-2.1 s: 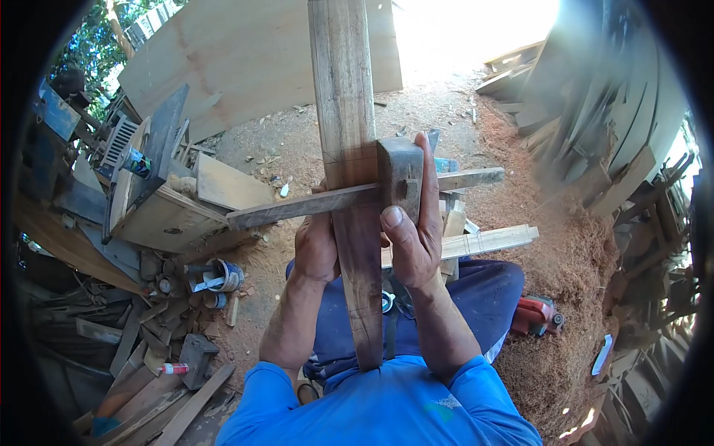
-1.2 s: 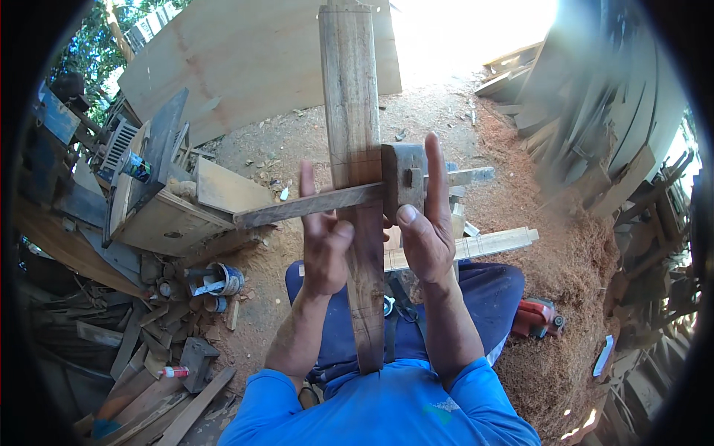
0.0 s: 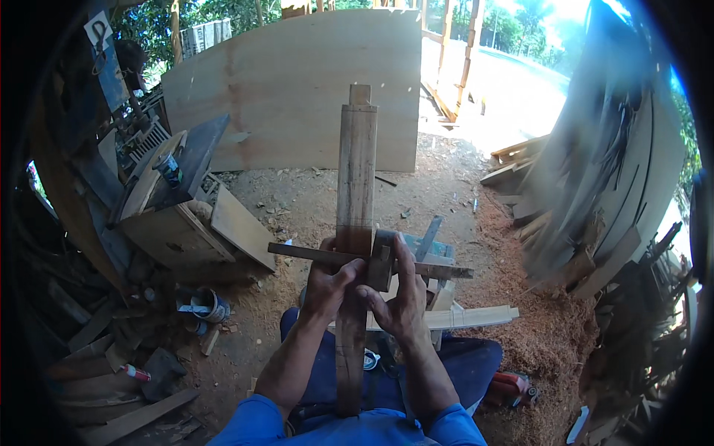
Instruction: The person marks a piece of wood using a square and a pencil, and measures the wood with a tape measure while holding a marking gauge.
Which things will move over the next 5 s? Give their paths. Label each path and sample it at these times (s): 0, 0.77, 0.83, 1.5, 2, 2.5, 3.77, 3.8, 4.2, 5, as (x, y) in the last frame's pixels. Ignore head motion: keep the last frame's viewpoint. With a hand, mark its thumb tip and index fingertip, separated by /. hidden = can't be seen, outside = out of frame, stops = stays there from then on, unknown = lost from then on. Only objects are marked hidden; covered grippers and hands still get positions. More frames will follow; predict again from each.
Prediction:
long curved wooden rail with tenons: (355, 229) (343, 251) (336, 247) (287, 262) (282, 270) (283, 253) (358, 248) (359, 247) (344, 239) (349, 242)
wooden marking gauge: (382, 261) (412, 253) (411, 254) (449, 239) (393, 278) (396, 264) (397, 240) (397, 244) (379, 265) (389, 247)
left hand: (358, 260)/(351, 237) (346, 264)/(346, 237) (338, 263)/(339, 237) (285, 263)/(287, 248) (277, 266)/(279, 253) (284, 264)/(283, 251) (360, 265)/(353, 232) (361, 267)/(354, 235) (357, 271)/(354, 260) (345, 266)/(341, 235)
right hand: (357, 288)/(399, 233) (423, 253)/(411, 247) (417, 259)/(413, 249) (441, 246)/(445, 230) (388, 278)/(390, 258) (402, 276)/(395, 259) (388, 257)/(420, 238) (384, 261)/(420, 242) (367, 288)/(401, 260) (379, 263)/(414, 221)

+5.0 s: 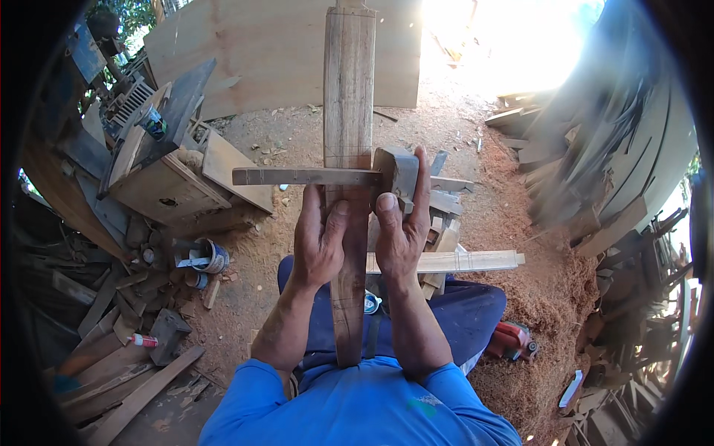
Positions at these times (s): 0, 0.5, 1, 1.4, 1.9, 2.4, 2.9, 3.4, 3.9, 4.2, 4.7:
long curved wooden rail with tenons: (348, 173) (359, 181) (352, 173) (350, 168) (381, 153) (375, 158) (379, 154) (375, 157) (387, 158) (386, 150) (356, 168)
wooden marking gauge: (395, 178) (403, 157) (396, 183) (400, 126) (454, 12) (446, 33) (491, 72) (458, 55) outside (509, 43) (460, 158)
left hand: (344, 201)/(339, 166) (352, 204)/(348, 168) (349, 213)/(343, 172) (341, 214)/(334, 178) (390, 186)/(381, 169) (389, 192)/(379, 168) (384, 203)/(377, 178) (381, 204)/(376, 180) (393, 209)/(383, 184) (386, 188)/(382, 171) (322, 178)/(358, 161)
right hand: (383, 195)/(422, 150) (387, 181)/(423, 137) (381, 199)/(420, 149) (386, 130)/(420, 87) (450, 4)/outside (444, 14)/outside (519, 72)/(518, 58) (450, 56)/(488, 30) outside (532, 44)/(529, 30) (474, 166)/(479, 139)

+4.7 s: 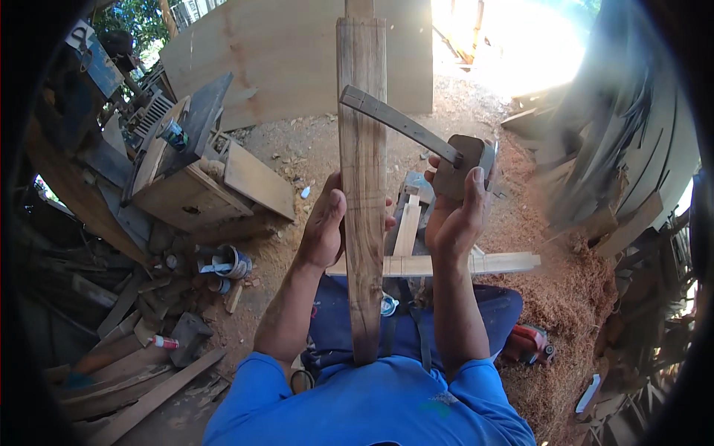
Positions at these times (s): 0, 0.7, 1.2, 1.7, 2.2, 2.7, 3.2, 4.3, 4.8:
long curved wooden rail with tenons: (364, 178) (372, 236) (386, 247) (382, 249) (378, 253) (402, 251) (413, 268) (419, 269) (421, 268)
wooden marking gauge: (462, 165) (406, 285) (412, 290) (411, 282) (406, 289) (459, 333) (433, 340) (439, 335) (441, 327)
left hand: (332, 189)/(366, 172) (358, 222)/(381, 233) (360, 227)/(401, 245) (356, 228)/(402, 235) (352, 235)/(397, 240) (403, 267)/(419, 258) (410, 256)/(427, 256) (413, 253)/(431, 262) (416, 252)/(433, 259)
right hand: (474, 171)/(481, 145) (403, 286)/(415, 266) (400, 294)/(423, 266) (399, 285)/(422, 255) (395, 294)/(418, 262) (457, 337)/(475, 316) (425, 345)/(444, 323) (431, 334)/(450, 311) (435, 328)/(451, 304)

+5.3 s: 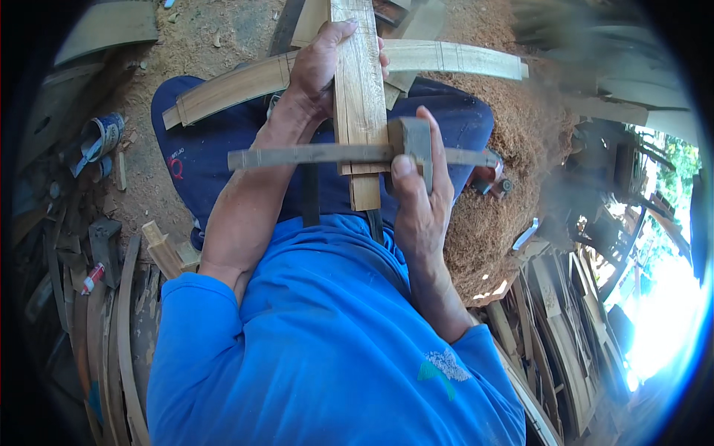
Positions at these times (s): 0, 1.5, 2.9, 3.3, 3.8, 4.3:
long curved wooden rail with tenons: (357, 47) (367, 5) hidden hidden hidden hidden
wooden marking gauge: (409, 154) (458, 147) hidden hidden hidden hidden
left hand: (350, 18)/(382, 34) outside/(406, 2) unknown
right hand: (396, 168)/(421, 119) (491, 159)/(456, 128) unknown

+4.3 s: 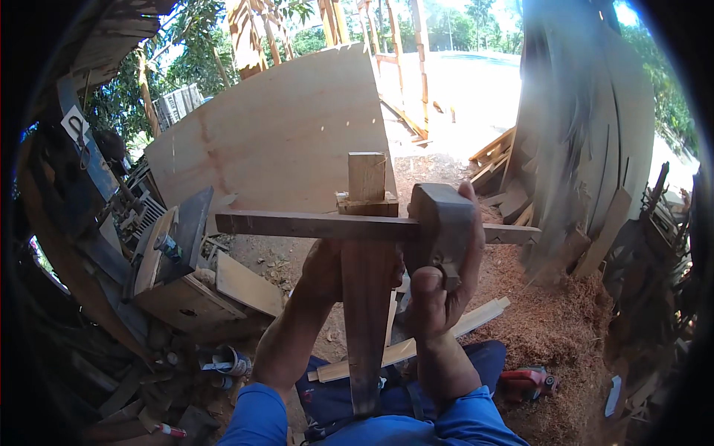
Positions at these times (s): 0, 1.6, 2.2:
long curved wooden rail with tenons: (367, 290) (350, 279) (348, 278)
wooden marking gauge: (440, 231) (386, 330) (380, 311)
left hand: (306, 217)/(389, 208) (303, 245)/(366, 239) (316, 266)/(363, 241)
right hand: (433, 281)/(471, 190) (379, 359)/(403, 309) (373, 328)/(399, 282)

